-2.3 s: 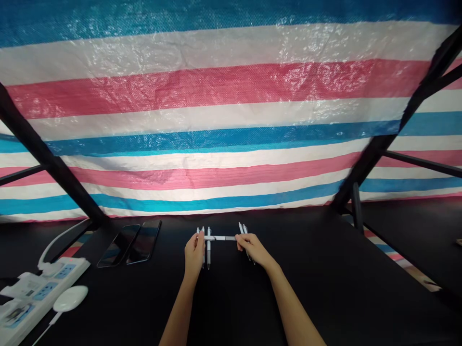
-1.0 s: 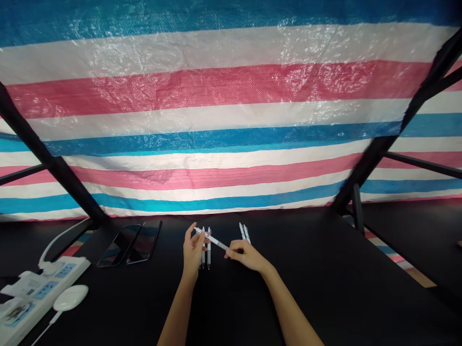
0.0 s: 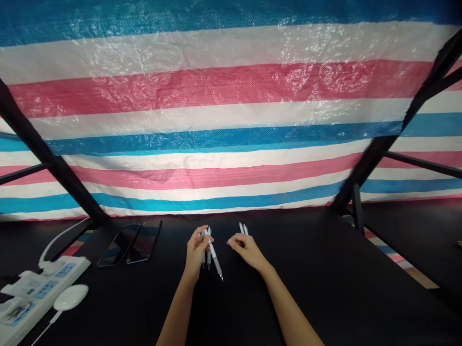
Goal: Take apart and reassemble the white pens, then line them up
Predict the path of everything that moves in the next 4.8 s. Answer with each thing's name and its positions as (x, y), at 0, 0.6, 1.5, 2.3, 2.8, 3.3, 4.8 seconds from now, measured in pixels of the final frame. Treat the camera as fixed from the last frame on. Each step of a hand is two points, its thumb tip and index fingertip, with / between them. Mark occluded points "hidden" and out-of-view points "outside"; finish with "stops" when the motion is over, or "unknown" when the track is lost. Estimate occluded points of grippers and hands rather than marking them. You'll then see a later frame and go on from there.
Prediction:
white click pen: (214, 256) (213, 256) (216, 259) (207, 253) (197, 242) hidden hidden
left hand: (211, 233)/(209, 226) (211, 233)/(209, 223) (215, 236)/(215, 229) (209, 232)/(202, 234) (200, 239)/(195, 225) unknown
right hand: (228, 240)/(228, 247) (229, 237)/(229, 246) (228, 240)/(228, 248) (230, 238)/(229, 246) (232, 236)/(230, 245) (242, 237)/(243, 238) (242, 240)/(237, 233)

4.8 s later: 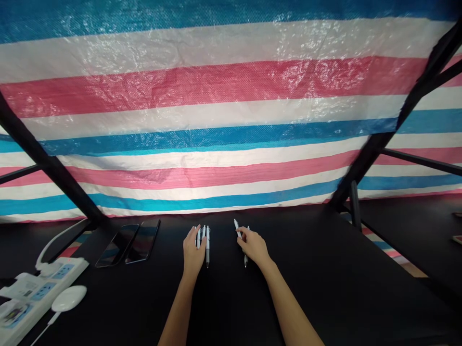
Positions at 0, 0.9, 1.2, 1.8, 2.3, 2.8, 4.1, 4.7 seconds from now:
white click pen: (239, 234) (223, 238) (223, 236) (225, 237) (226, 239) (229, 241) (222, 233) (224, 238)
left hand: (204, 237)/(201, 226) (210, 236)/(215, 233) (209, 234)/(211, 232) (213, 236)/(215, 237) (211, 236)/(210, 248) (216, 237)/(213, 255) (207, 232)/(206, 250) (212, 234)/(209, 249)
right hand: (241, 238)/(235, 232) (232, 234)/(228, 235) (235, 231)/(231, 236) (237, 229)/(233, 229) (236, 230)/(231, 229) (241, 229)/(243, 225) (236, 231)/(236, 224) (238, 228)/(233, 226)

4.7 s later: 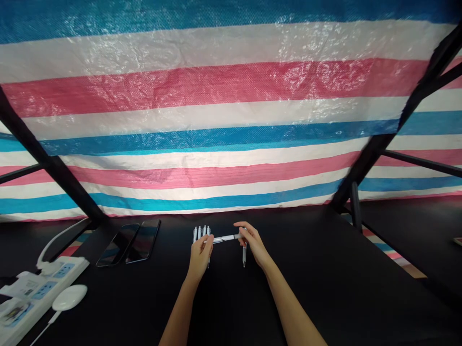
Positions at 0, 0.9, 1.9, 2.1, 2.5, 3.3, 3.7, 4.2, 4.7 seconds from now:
white click pen: (224, 238) (222, 237) (223, 234) (219, 234) (213, 233) stops
left hand: (213, 234)/(210, 249) (212, 232)/(208, 251) (213, 233)/(211, 244) (205, 230)/(206, 247) (200, 229)/(199, 245) stops
right hand: (238, 228)/(234, 226) (237, 227)/(231, 233) (239, 225)/(234, 231) (242, 223)/(237, 229) (250, 219)/(245, 226) (249, 220)/(248, 226) (239, 226)/(249, 227) (243, 226)/(253, 228) (246, 225)/(256, 228)

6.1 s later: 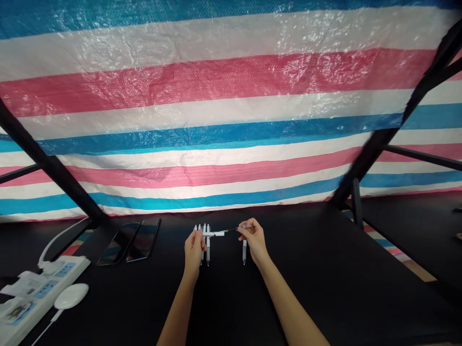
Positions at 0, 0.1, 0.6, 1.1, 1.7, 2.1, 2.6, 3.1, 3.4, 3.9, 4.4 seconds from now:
white click pen: (215, 234) (215, 234) (214, 231) (219, 232) (222, 231) (221, 232) (223, 231) (222, 231) (222, 232) stops
left hand: (203, 228)/(201, 243) (202, 228)/(201, 243) (201, 228)/(200, 242) (207, 229)/(207, 243) (210, 229)/(211, 239) (208, 229)/(210, 238) (211, 229)/(212, 237) (211, 230)/(213, 237) (211, 230)/(212, 233) (216, 235)/(218, 236) (212, 230)/(214, 230)
right hand: (238, 226)/(248, 228) (237, 227)/(246, 228) (239, 226)/(248, 227) (234, 228)/(243, 229) (230, 228)/(233, 228) stops

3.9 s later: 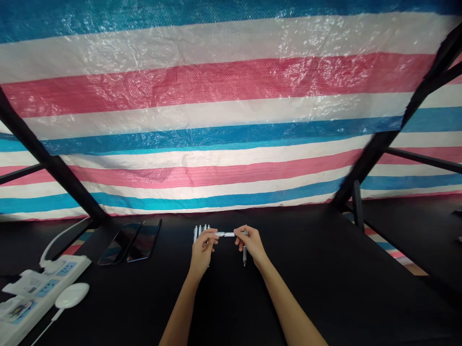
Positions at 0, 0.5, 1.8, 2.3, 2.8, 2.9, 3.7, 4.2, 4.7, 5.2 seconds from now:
left hand: (216, 236)/(219, 237) (213, 231)/(214, 231) stops

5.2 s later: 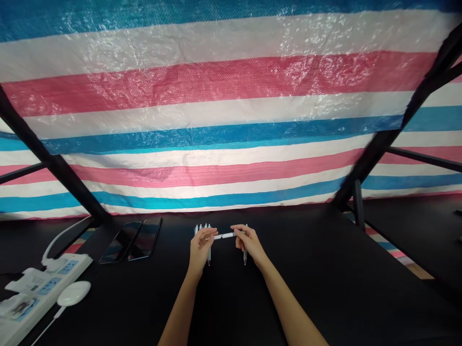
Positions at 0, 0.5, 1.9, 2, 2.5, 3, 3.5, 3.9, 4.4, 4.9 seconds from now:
white click pen: (224, 235) (222, 238) (222, 238) (222, 238) (223, 238) (223, 238) (225, 234) (213, 231) (187, 242) (183, 252)
left hand: (216, 234)/(215, 230) (213, 231)/(212, 230) (211, 230)/(211, 231) (212, 231)/(211, 231) (212, 231)/(211, 229) (213, 232)/(211, 227) (213, 232)/(210, 231) (198, 229)/(195, 229) (170, 229)/(172, 234) (185, 232)/(179, 230)
right hand: (234, 228)/(229, 228) (231, 230)/(226, 230) (229, 237)/(225, 236) (228, 238)/(225, 237) (229, 234)/(225, 236) (231, 231)/(227, 234) (236, 226)/(235, 220) (246, 228)/(245, 227) (246, 239)/(242, 233) (246, 239)/(241, 233)

